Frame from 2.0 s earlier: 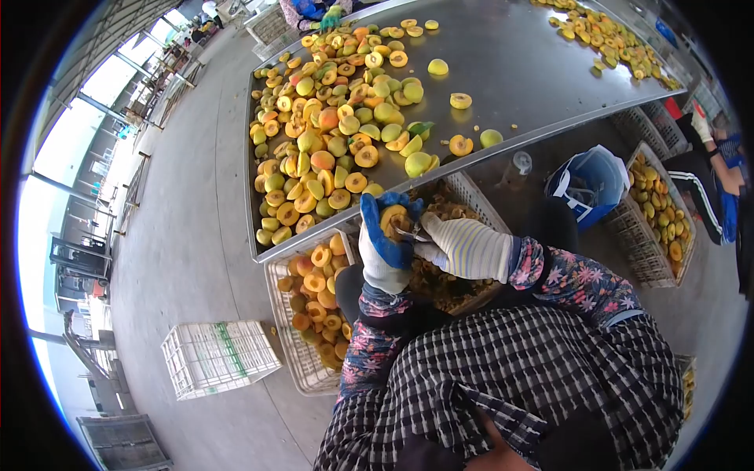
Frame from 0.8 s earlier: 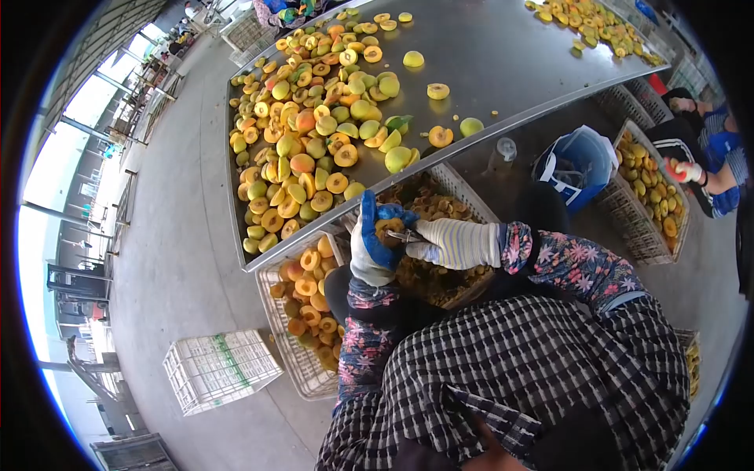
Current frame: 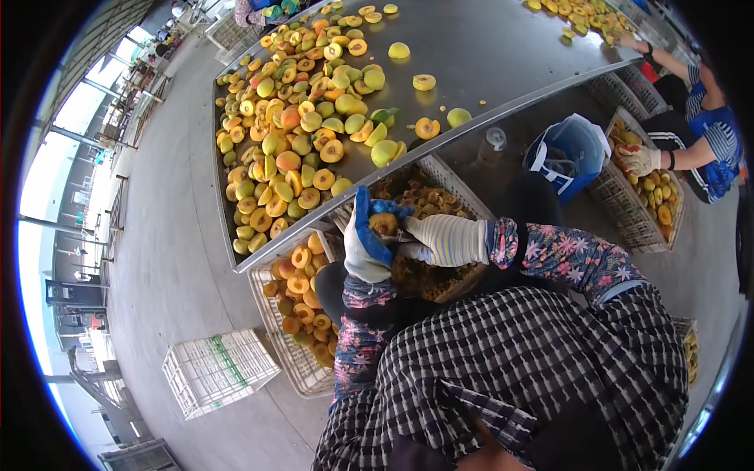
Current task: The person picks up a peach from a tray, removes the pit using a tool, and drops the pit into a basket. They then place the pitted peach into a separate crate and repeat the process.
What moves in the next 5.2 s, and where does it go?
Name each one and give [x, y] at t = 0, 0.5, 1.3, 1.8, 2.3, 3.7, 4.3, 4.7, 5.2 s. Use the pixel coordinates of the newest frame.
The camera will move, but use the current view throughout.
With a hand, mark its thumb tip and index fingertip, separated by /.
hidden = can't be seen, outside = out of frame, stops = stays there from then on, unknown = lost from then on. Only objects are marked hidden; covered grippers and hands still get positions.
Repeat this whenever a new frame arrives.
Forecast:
metal pitting tool: [398, 237] [401, 225] [438, 232] [432, 233] [420, 219] [385, 227] [384, 226] [405, 227] [436, 243]
yellow-green peach half: [331, 151] [331, 151] [331, 151] [329, 145] [313, 163] [367, 217] [375, 215] [384, 211] hidden
left hand: [359, 195]/[381, 199] [361, 185]/[380, 200] [279, 234]/[267, 236] [339, 148]/[319, 146] [311, 161]/[304, 145] [328, 208]/[363, 194] [345, 187]/[376, 194] [366, 184]/[381, 187] [285, 223]/[273, 218]
right hand: [405, 249]/[403, 234] [404, 227]/[413, 254] [447, 242]/[451, 229] [439, 244]/[446, 234] [428, 233]/[427, 226] [391, 242]/[391, 234] [394, 226]/[403, 256] [412, 229]/[420, 254] [447, 251]/[451, 238]

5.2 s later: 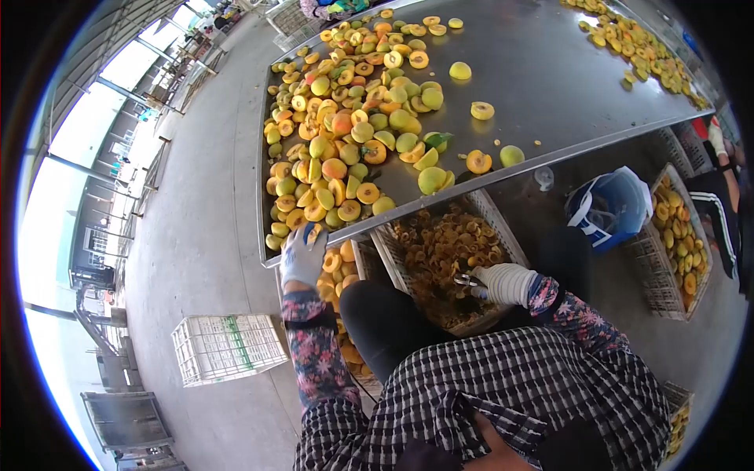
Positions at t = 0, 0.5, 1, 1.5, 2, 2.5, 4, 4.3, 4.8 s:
metal pitting tool: [467, 280] [465, 274] [463, 280] [464, 278] [392, 267] [417, 257] [423, 283] [426, 288] [463, 279]
orange peach half: [373, 152] [374, 159] [375, 167] [287, 299] [357, 266] [392, 258] [409, 278] [416, 266] hidden
green peach leaf: hidden hidden hidden [306, 246] [329, 297] stops
left hand: [323, 234]/[311, 225] [377, 153]/[375, 128] [383, 169]/[369, 158] [280, 294]/[283, 290] [329, 257]/[346, 236] [398, 250]/[388, 231] [381, 243]/[405, 264] [389, 227]/[406, 248] [307, 305]/[311, 306]
right hand: [475, 292]/[481, 278] [473, 287]/[477, 276] [467, 292]/[473, 281] [470, 292]/[471, 279] [404, 289]/[406, 268] [421, 280]/[424, 256] [430, 289]/[433, 309] [437, 279]/[436, 305] [464, 288]/[479, 295]

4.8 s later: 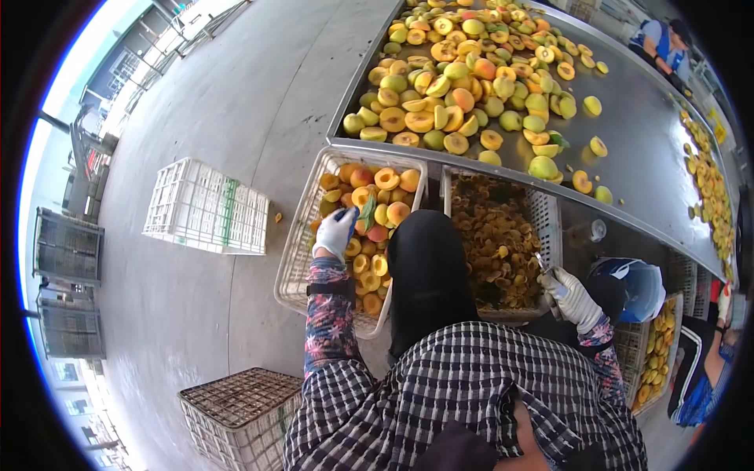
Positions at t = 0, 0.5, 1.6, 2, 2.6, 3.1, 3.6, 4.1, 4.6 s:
metal pitting tool: [544, 266] [522, 265] [550, 237] [524, 236] [530, 252] [519, 246] [531, 254] [545, 240] [564, 210]
large yellow peach half: hidden hidden hidden hidden hidden hidden [433, 75] [510, 126] [560, 187]
left hand: [356, 207]/[353, 210] [369, 207]/[359, 209] [408, 189]/[395, 169] [373, 281]/[371, 262] [337, 218]/[316, 207] [344, 165]/[342, 159] [445, 97]/[444, 76] [506, 116]/[511, 109] [551, 174]/[559, 163]
right hand: [546, 274]/[545, 288] [520, 275]/[528, 284] [546, 244]/[544, 250] [522, 246]/[522, 254] [526, 251]/[528, 260] [517, 256]/[520, 261] [527, 263]/[526, 268] [546, 257]/[545, 247] [560, 228]/[572, 214]

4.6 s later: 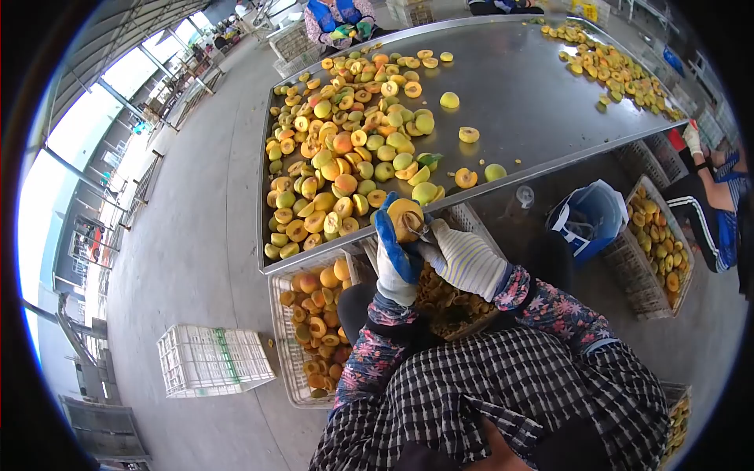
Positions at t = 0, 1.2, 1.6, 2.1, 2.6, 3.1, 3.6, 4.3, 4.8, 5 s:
metal pitting tool: [421, 232] [430, 250] [429, 238] [430, 237] [425, 254] [429, 248] [451, 256] [448, 259] [416, 234] [421, 237]
large yellow peach half: [404, 219] [413, 239] [407, 218] [415, 229] [422, 242] [407, 244] hidden hidden hidden hidden
orange peach half: hidden hidden hidden hidden hidden hidden hidden [333, 172] [400, 225] [404, 227]
left hand: [384, 219]/[397, 199] [385, 221]/[412, 216] [409, 222]/[398, 196] [376, 210]/[414, 203] [409, 222]/[420, 218] [384, 219]/[402, 220] [314, 257]/[302, 249] [338, 170]/[333, 166] [381, 221]/[392, 205] [385, 222]/[394, 206]
right hand: [422, 249]/[433, 229] [438, 267]/[439, 247] [431, 253]/[423, 243] [434, 255]/[429, 243] [429, 258]/[429, 278] [440, 253]/[437, 273] [453, 264]/[455, 269] [451, 269]/[453, 267] [425, 256]/[430, 236] [428, 259]/[434, 240]

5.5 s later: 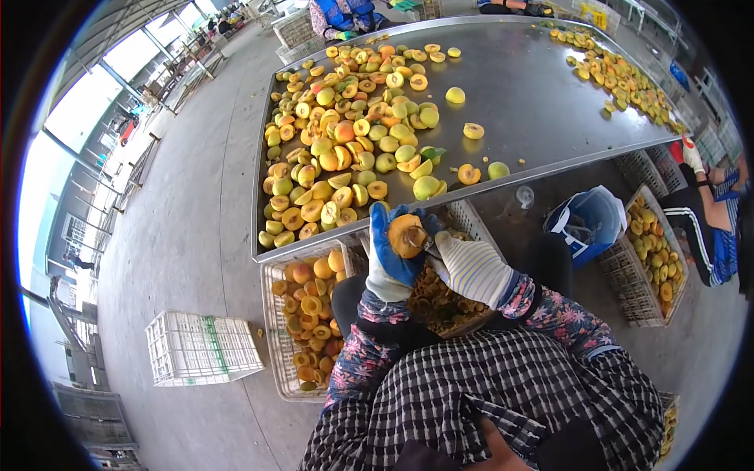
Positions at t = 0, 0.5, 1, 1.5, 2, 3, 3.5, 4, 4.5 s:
metal pitting tool: [425, 245] [428, 244] [425, 253] [431, 247] [429, 262] [442, 263] [440, 261] [429, 213] [423, 226]
orange-yellow peach half: hidden hidden hidden hidden hidden hidden [363, 152] [394, 208] [408, 217]
left hand: [372, 213]/[401, 208] [396, 221]/[409, 210] [391, 224]/[405, 219] [409, 223]/[405, 207] [389, 213]/[415, 214] [353, 131]/[346, 110] [373, 155]/[363, 152] [362, 196]/[389, 181] [383, 209]/[400, 191]
right hand: [435, 262]/[443, 246] [440, 260]/[446, 241] [421, 271]/[422, 251] [428, 265]/[427, 247] [438, 256]/[435, 286] [449, 269]/[458, 268] [449, 268]/[456, 268] [437, 239]/[439, 221] [430, 250]/[437, 231]

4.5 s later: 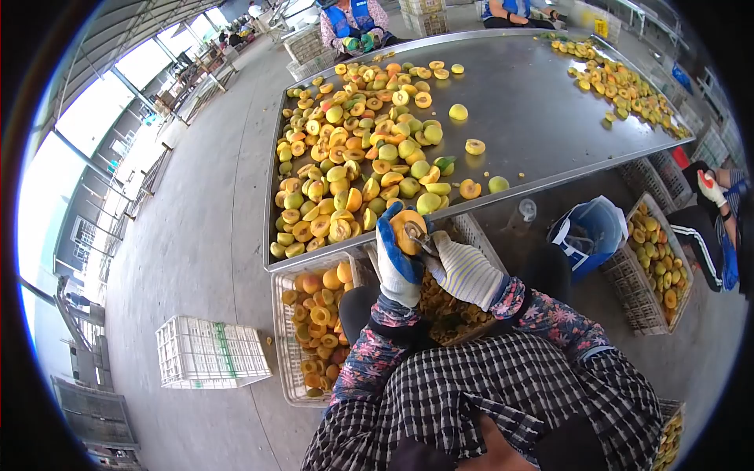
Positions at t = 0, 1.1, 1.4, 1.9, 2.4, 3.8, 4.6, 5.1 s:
metal pitting tool: [422, 239] [426, 262] [424, 262] [419, 266] [450, 255] [443, 257] [426, 252] [423, 254]
orange-yellow peach half: [408, 231] [415, 254] [418, 248] [421, 248] [395, 254] hidden hidden hidden
yellow peach half: hidden hidden hidden hidden hidden [367, 201] [409, 244] [406, 240]
left hand: [384, 223]/[401, 206] [403, 227]/[423, 230] [403, 228]/[419, 227] [405, 229]/[418, 225] [373, 238]/[386, 229] [363, 193]/[355, 179] [404, 233]/[400, 216] [371, 227]/[402, 217]
right hand: [428, 261]/[435, 243] [431, 282]/[425, 275] [425, 276]/[424, 268] [430, 259]/[426, 284] [456, 254]/[450, 278] [449, 274]/[448, 254] [435, 265]/[438, 248] [424, 270]/[424, 258]

